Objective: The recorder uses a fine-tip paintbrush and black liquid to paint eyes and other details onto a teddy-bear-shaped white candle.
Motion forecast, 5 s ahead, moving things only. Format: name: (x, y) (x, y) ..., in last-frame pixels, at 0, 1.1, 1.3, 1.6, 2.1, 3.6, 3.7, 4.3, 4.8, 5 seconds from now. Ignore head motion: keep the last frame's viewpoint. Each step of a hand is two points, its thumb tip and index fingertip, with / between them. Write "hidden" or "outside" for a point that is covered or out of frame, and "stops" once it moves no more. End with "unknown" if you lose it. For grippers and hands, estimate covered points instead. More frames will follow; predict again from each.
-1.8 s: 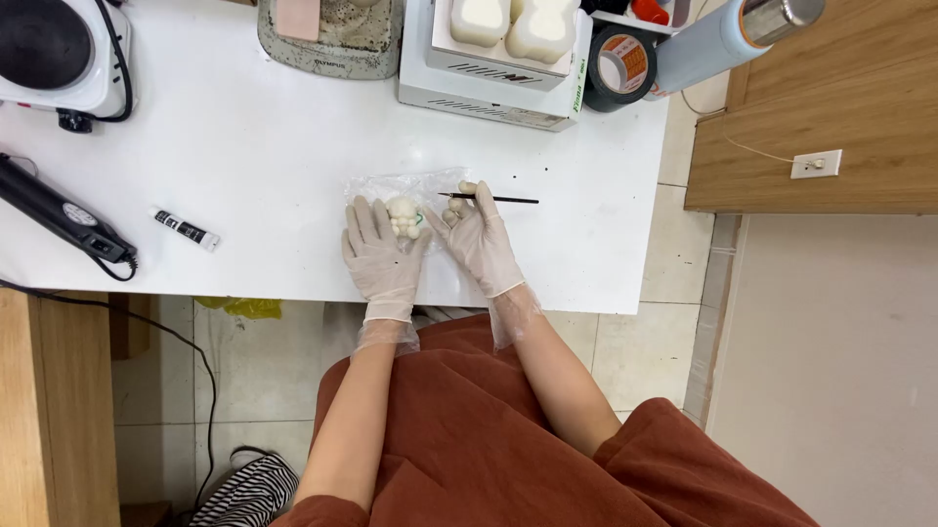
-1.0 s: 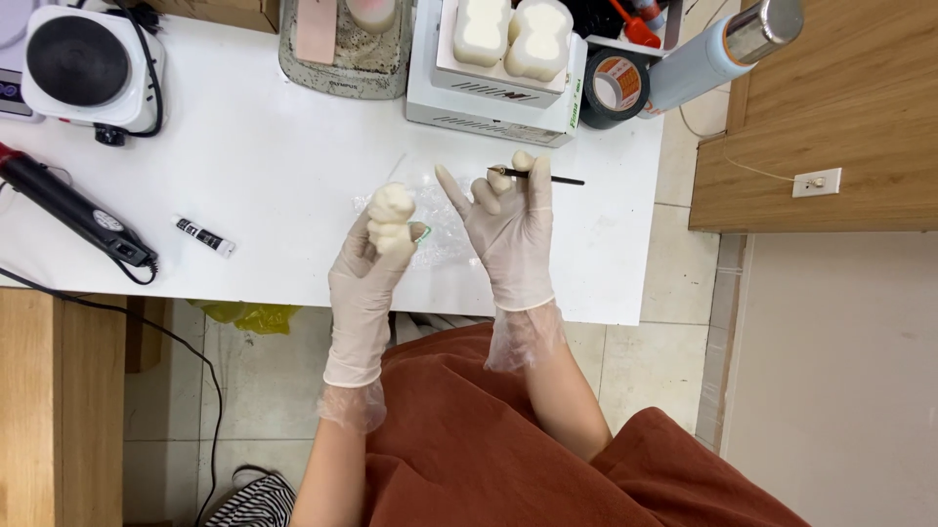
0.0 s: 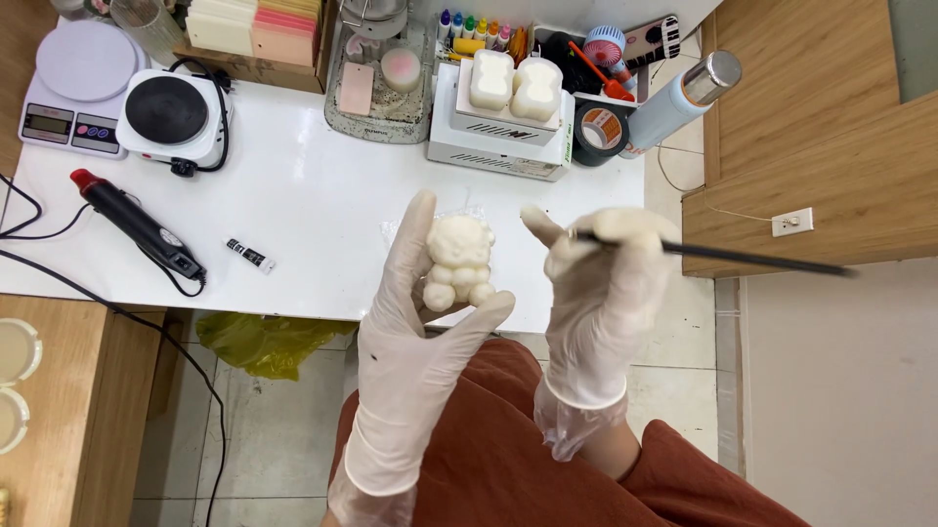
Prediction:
white teddy bear candle: (459, 262) (505, 277) (503, 278) (504, 279) (503, 279) (510, 284) stops
black fine-tip paintbrush: (703, 252) (747, 361) (748, 360) (748, 354) (745, 353) (743, 324) (743, 323) (742, 320) stops
left hand: (513, 310)/(428, 201) (551, 333)/(474, 202) (551, 333)/(470, 203) (552, 338)/(472, 202) (555, 343)/(472, 200) (558, 359)/(480, 212) stops
right hand: (633, 236)/(595, 235) (654, 328)/(609, 298) (657, 343)/(603, 299) (661, 322)/(611, 295) (657, 328)/(612, 295) (678, 305)/(625, 293) (674, 305)/(629, 287) (674, 293)/(623, 293) (673, 296)/(633, 286) (677, 290)/(626, 290)

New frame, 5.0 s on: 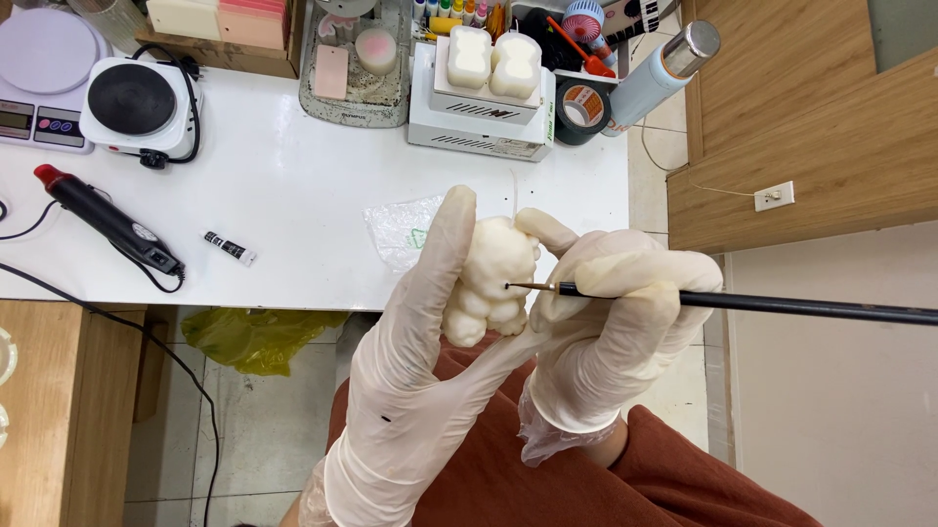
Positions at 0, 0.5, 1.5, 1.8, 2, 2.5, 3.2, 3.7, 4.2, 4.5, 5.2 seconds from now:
white teddy bear candle: (491, 280) (489, 278) (492, 278) (487, 278) (486, 276) (485, 275) (478, 268) (451, 260) (429, 244) stops
black fine-tip paintbrush: (728, 302) (726, 303) (730, 297) (729, 293) (733, 286) (729, 283) (747, 244) (755, 282) (621, 361) (608, 368) (604, 368)
left hand: (545, 352)/(456, 207) (543, 353)/(454, 207) (545, 351)/(455, 203) (542, 348)/(448, 201) (544, 344)/(445, 193) (543, 338)/(452, 198) (538, 337)/(451, 186) (508, 325)/(416, 189) (444, 298)/(378, 183) (453, 299)/(374, 184) (453, 296)/(372, 182)
right hand: (661, 280)/(610, 281) (652, 285)/(602, 282) (659, 272)/(608, 276) (643, 268)/(609, 267) (658, 284)/(603, 276) (633, 277)/(591, 269) (664, 237)/(610, 248) (721, 244)/(666, 235) (514, 352)/(488, 335) (501, 356)/(474, 340) (490, 373)/(461, 352)

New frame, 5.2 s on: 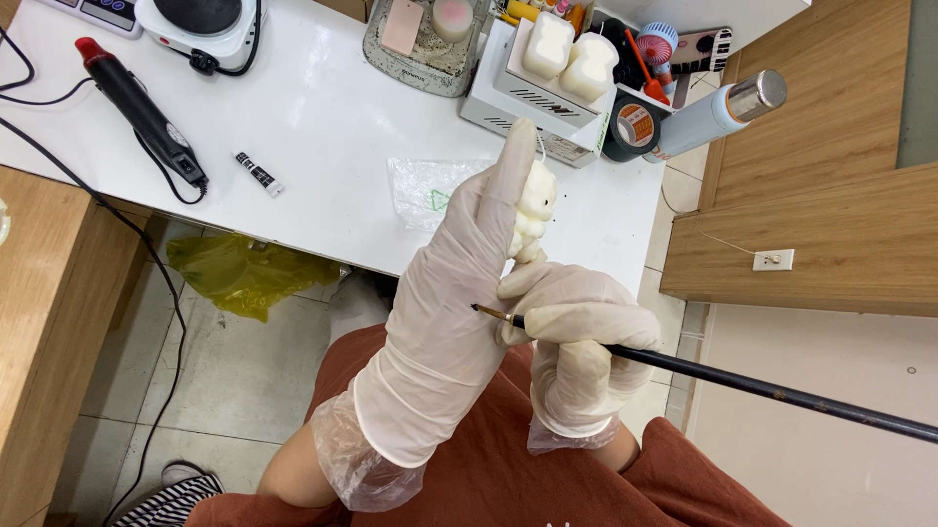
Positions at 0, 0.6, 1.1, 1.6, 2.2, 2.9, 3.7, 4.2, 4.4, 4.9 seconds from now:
white teddy bear candle: (533, 209) (538, 209) (542, 212) (600, 252) (603, 249) (599, 248) (600, 250) (602, 253) stops
black fine-tip paintbrush: (711, 372) (711, 358) (727, 311) (795, 366) (787, 363) (789, 352) (792, 353) (797, 326) stops
left hand: (533, 272)/(514, 133) (531, 280)/(519, 134) (534, 269)/(520, 139) (594, 339)/(567, 168) (593, 341)/(562, 170) (592, 337)/(559, 171) (592, 341)/(555, 173) (593, 344)/(562, 176) stops
right hand: (588, 352)/(542, 327) (594, 344)/(562, 317) (616, 298)/(585, 303) (730, 331)/(693, 306) (719, 332)/(682, 297) (725, 328)/(686, 293) (728, 321)/(679, 292) (737, 300)/(682, 287) (732, 310)/(679, 287) (733, 295)/(679, 283)

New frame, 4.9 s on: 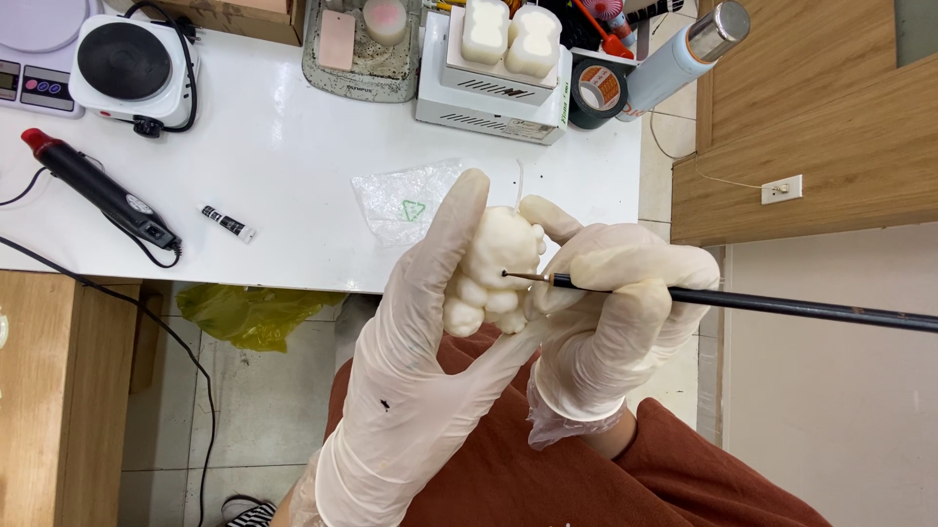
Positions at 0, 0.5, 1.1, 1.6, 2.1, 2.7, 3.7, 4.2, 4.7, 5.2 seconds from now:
white teddy bear candle: (494, 271) (498, 264) (449, 204) (413, 185) (417, 191) (414, 205) stops
black fine-tip paintbrush: (725, 300) (748, 270) (661, 161) (623, 131) (621, 134) (653, 145) (551, 238) (577, 259) (559, 265) (584, 260)
small black paint tube: (227, 222) (227, 222) (227, 222) (227, 222) (227, 222) (227, 222) (260, 207) (505, 216) (497, 241) (505, 263)
left hand: (545, 344)/(466, 190) (552, 332)/(471, 173) (485, 243)/(435, 154) (426, 206)/(404, 161) (429, 218)/(410, 168) (381, 220)/(324, 186) (274, 211)/(268, 213) (492, 241)/(503, 179) (499, 249)/(479, 242) (516, 278)/(534, 280)
right hand: (655, 278)/(608, 271) (671, 247)/(618, 259) (658, 158)/(626, 160) (611, 128)/(594, 135) (613, 127)/(597, 135) (625, 129)/(610, 115) (510, 185)/(497, 196) (529, 182)/(522, 209) (520, 190)/(524, 223) (528, 232)/(543, 239)

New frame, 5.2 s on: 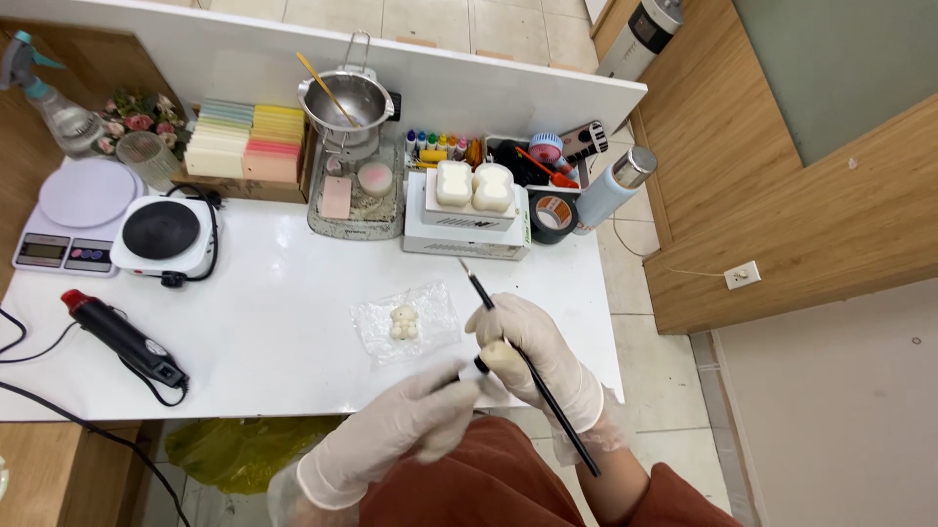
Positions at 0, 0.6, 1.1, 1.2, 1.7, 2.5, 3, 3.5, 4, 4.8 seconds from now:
black fine-tip paintbrush: (529, 366) (533, 347) (526, 341) (528, 339) (529, 339) (521, 334) (538, 340) (522, 340) (541, 327) (511, 336)
small black paint tube: (466, 375) (449, 386) (457, 342) (457, 341) (457, 344) (439, 357) (378, 311) (419, 326) (387, 313) (409, 311)
small white tube cap: hidden hidden hidden hidden hidden hidden (479, 309) (477, 288) (513, 293) (498, 321)
left hand: (478, 386)/(498, 385) (449, 355)/(469, 413) (446, 351)/(470, 377) (444, 348)/(469, 376) (442, 349)/(466, 383) (433, 344)/(455, 384) (361, 314)/(408, 316) (397, 323)/(449, 327) (374, 311)/(417, 312) (401, 307)/(437, 315)
right hand: (479, 348)/(496, 350) (474, 368)/(488, 349) (467, 331)/(486, 326) (466, 330)/(477, 326) (468, 331)/(479, 330) (461, 332)/(475, 326) (471, 327)/(482, 302) (479, 298)/(487, 283) (512, 300)/(519, 287) (493, 327)/(504, 309)

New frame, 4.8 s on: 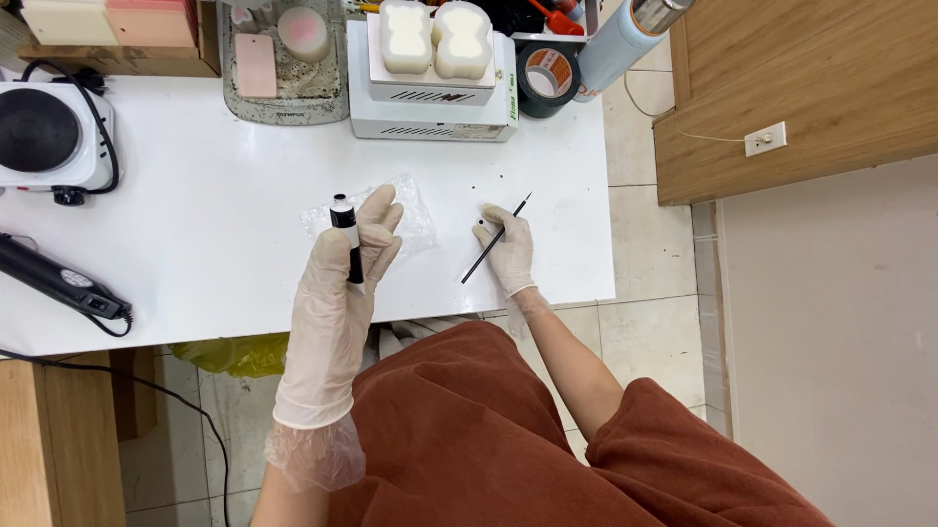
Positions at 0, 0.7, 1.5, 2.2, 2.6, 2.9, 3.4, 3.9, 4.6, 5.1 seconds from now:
black fine-tip paintbrush: (495, 239) (717, 344) (740, 478) outside outside (718, 521) (720, 490) (714, 451) (710, 484) (710, 476)
small black paint tube: (347, 237) (428, 359) (448, 419) (457, 421) (460, 415) (459, 412) (457, 402) stops
small white tube cap: (481, 222) (474, 250) stops
left hand: (329, 237)/(387, 238) (452, 381)/(461, 343) (449, 455)/(478, 388) (456, 455)/(482, 391) (458, 448)/(485, 387) (463, 442)/(483, 386) (457, 436)/(481, 382) (465, 432)/(484, 378) stops
right hand: (475, 230)/(487, 209) (693, 289)/(655, 282) outside/(650, 473) (534, 523)/(568, 506) (511, 509)/(547, 489) (494, 495)/(521, 466) (524, 448)/(558, 464) (597, 449)/(712, 410) (577, 465)/(659, 451) (561, 475)/(644, 442)

